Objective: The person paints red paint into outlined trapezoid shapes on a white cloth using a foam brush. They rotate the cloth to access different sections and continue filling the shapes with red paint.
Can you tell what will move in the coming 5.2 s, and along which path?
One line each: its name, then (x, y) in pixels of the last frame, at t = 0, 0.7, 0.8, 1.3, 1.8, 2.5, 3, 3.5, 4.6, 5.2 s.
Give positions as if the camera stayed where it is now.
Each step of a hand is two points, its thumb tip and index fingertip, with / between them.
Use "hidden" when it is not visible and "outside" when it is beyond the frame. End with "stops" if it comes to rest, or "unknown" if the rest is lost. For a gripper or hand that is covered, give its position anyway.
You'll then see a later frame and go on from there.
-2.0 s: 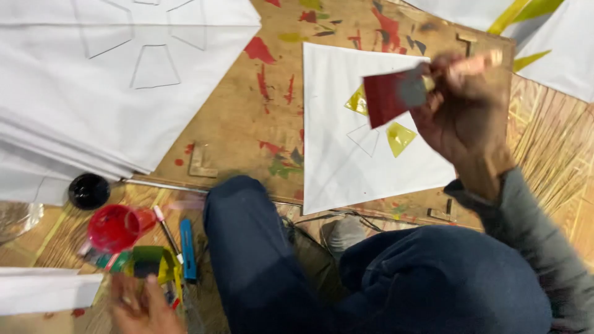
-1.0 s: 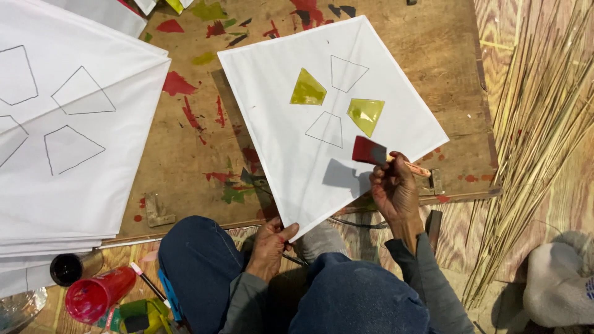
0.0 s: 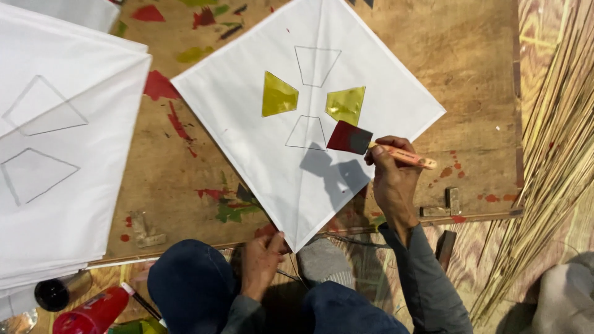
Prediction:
red-tipped foam brush with wooden handle: (373, 146) (344, 145) (333, 141) (324, 133) (315, 132) (314, 130) (311, 126) (310, 126) (307, 132) (304, 135)
left hand: (283, 232)/(287, 243) (253, 148)/(228, 120) (256, 149)/(229, 121) (255, 146)/(232, 120) (255, 147)/(233, 122) (253, 145)/(232, 122) stops
right hand: (376, 148)/(379, 144) (340, 149)/(349, 140) (329, 146)/(336, 136) (321, 134)/(325, 127) (314, 133)/(317, 127) (313, 130)/(316, 125) (308, 126)/(311, 122) (309, 128)/(313, 122) (306, 133)/(309, 128) (302, 137)/(305, 131)

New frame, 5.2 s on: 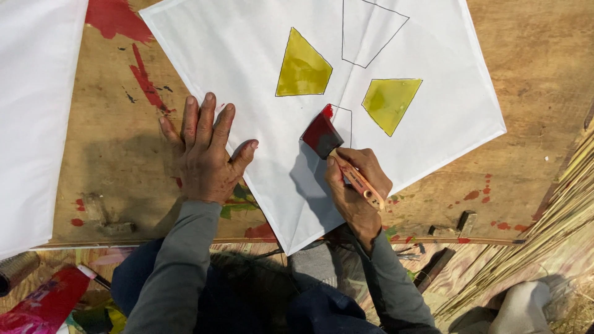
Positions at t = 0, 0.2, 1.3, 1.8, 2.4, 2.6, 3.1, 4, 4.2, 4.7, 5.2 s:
red-tipped foam brush with wooden handle: (337, 156) (338, 156) (336, 156) (353, 155) (352, 144) (363, 146) (364, 146) (364, 149) (354, 150) (366, 152) (364, 145)
right hand: (333, 157)/(340, 151) (333, 156)/(340, 151) (333, 156)/(339, 151) (350, 156)/(356, 152) (351, 143)/(357, 139) (363, 146)/(371, 141) (363, 146)/(372, 141) (357, 146)/(365, 140) (347, 147)/(355, 143) (363, 148)/(369, 143) (361, 142)/(367, 139)

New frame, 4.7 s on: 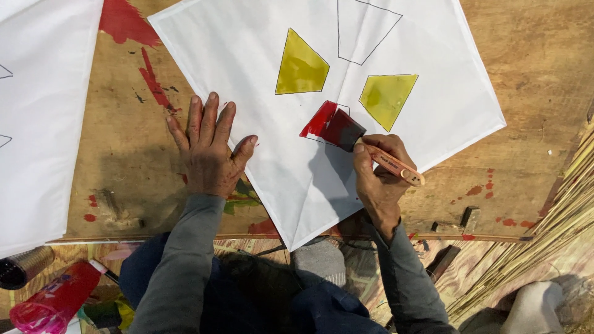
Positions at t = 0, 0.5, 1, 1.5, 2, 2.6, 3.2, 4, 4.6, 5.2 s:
red-tipped foam brush with wooden handle: (363, 146) (361, 139) (389, 150) (424, 216) (451, 214) (514, 222) (502, 219) (445, 175) (389, 121) (390, 98)
white kite cloth with yellow-painted trapezoids: (336, 94) (336, 94) (336, 94) (340, 94) (351, 107) (343, 63) (319, 100) (333, 101) stops
left hand: (256, 135)/(233, 103) (258, 134)/(234, 104) (257, 135)/(234, 104) outside (198, 24)/(200, 27) (245, 187)/(241, 172) (342, 242)/(338, 237) (203, 158)/(183, 129) (224, 133)/(219, 104) (221, 131)/(220, 104)
right hand: (360, 142)/(366, 137) (358, 136)/(364, 133) (387, 148)/(399, 148) (432, 221)/(432, 214) (457, 220)/(456, 207) (521, 233)/(524, 221) (510, 228)/(506, 214) (440, 179)/(459, 172) (378, 120)/(392, 113) (385, 95)/(395, 92)

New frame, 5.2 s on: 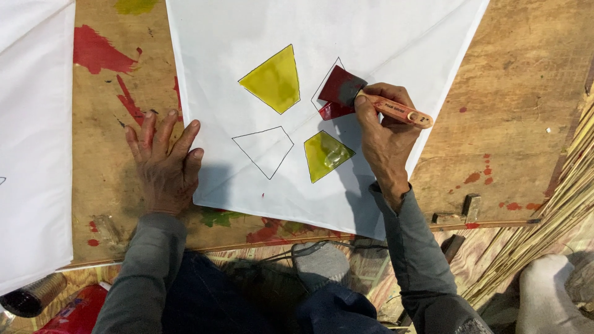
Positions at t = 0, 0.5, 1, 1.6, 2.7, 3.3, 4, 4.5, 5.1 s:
red-tipped foam brush with wooden handle: (364, 96) (363, 95) (364, 93) (359, 96) (356, 104) (353, 110) (353, 115) (354, 115) (359, 99)
right hand: (358, 95)/(368, 90) (359, 94)/(368, 89) (357, 91)/(366, 86) (353, 94)/(363, 89) (350, 105)/(359, 97) (348, 110)/(357, 104) (349, 115)/(356, 109) (350, 115)/(360, 108) (354, 98)/(364, 93)

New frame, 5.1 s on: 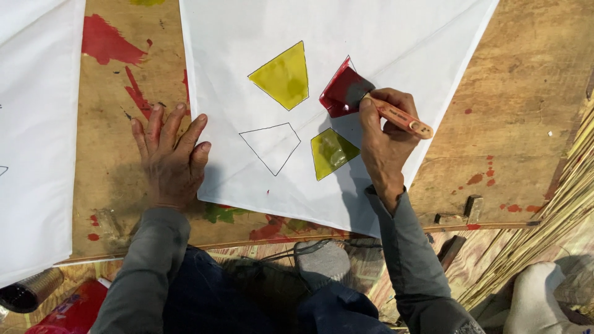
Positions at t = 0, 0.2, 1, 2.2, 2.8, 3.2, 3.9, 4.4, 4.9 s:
red-tipped foam brush with wooden handle: (369, 98) (380, 110) (377, 119) (444, 171) (478, 160) (481, 157) (431, 201) (464, 191) (419, 160)
white kite cloth with yellow-painted trapezoids: (319, 100) (319, 100) (319, 100) (323, 108) (318, 104) (294, 102) (264, 97) (342, 44) (338, 129)
left hand: (210, 141)/(205, 116) (210, 141)/(205, 116) (211, 140)/(205, 115) (203, 138)/(187, 113) (196, 129)/(185, 126) outside outside outside (224, 125)/(207, 152)
right hand: (364, 96)/(375, 92) (375, 107)/(386, 105) (372, 118)/(384, 115) (450, 173)/(456, 173) (484, 169)/(481, 157) (489, 166)/(487, 149) (444, 208)/(432, 196) (475, 199)/(468, 183) (420, 167)/(423, 157)

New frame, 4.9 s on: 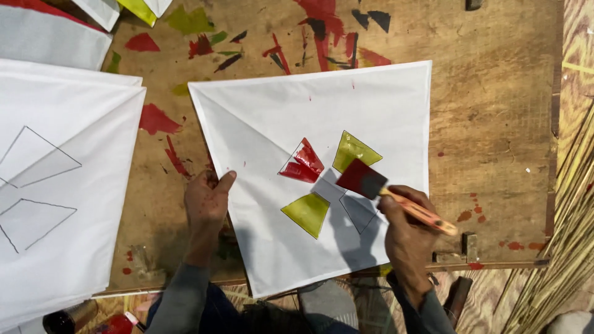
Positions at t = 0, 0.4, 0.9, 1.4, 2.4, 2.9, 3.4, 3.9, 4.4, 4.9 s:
red-tipped foam brush with wooden handle: (385, 192) (337, 184) (319, 175) (319, 174) (317, 172) (316, 173) (308, 179) (303, 183) (302, 186) (299, 190)
left hand: (232, 171)/(218, 192) (236, 186)/(223, 160) stops
right hand: (386, 198)/(389, 189) (332, 187)/(341, 180) (315, 176)/(323, 171) (315, 175)/(323, 170) (314, 172)/(321, 168) (313, 175)/(319, 168) (304, 181)/(310, 175) (301, 185)/(305, 178) (300, 188)/(305, 181) (297, 192)/(300, 185)

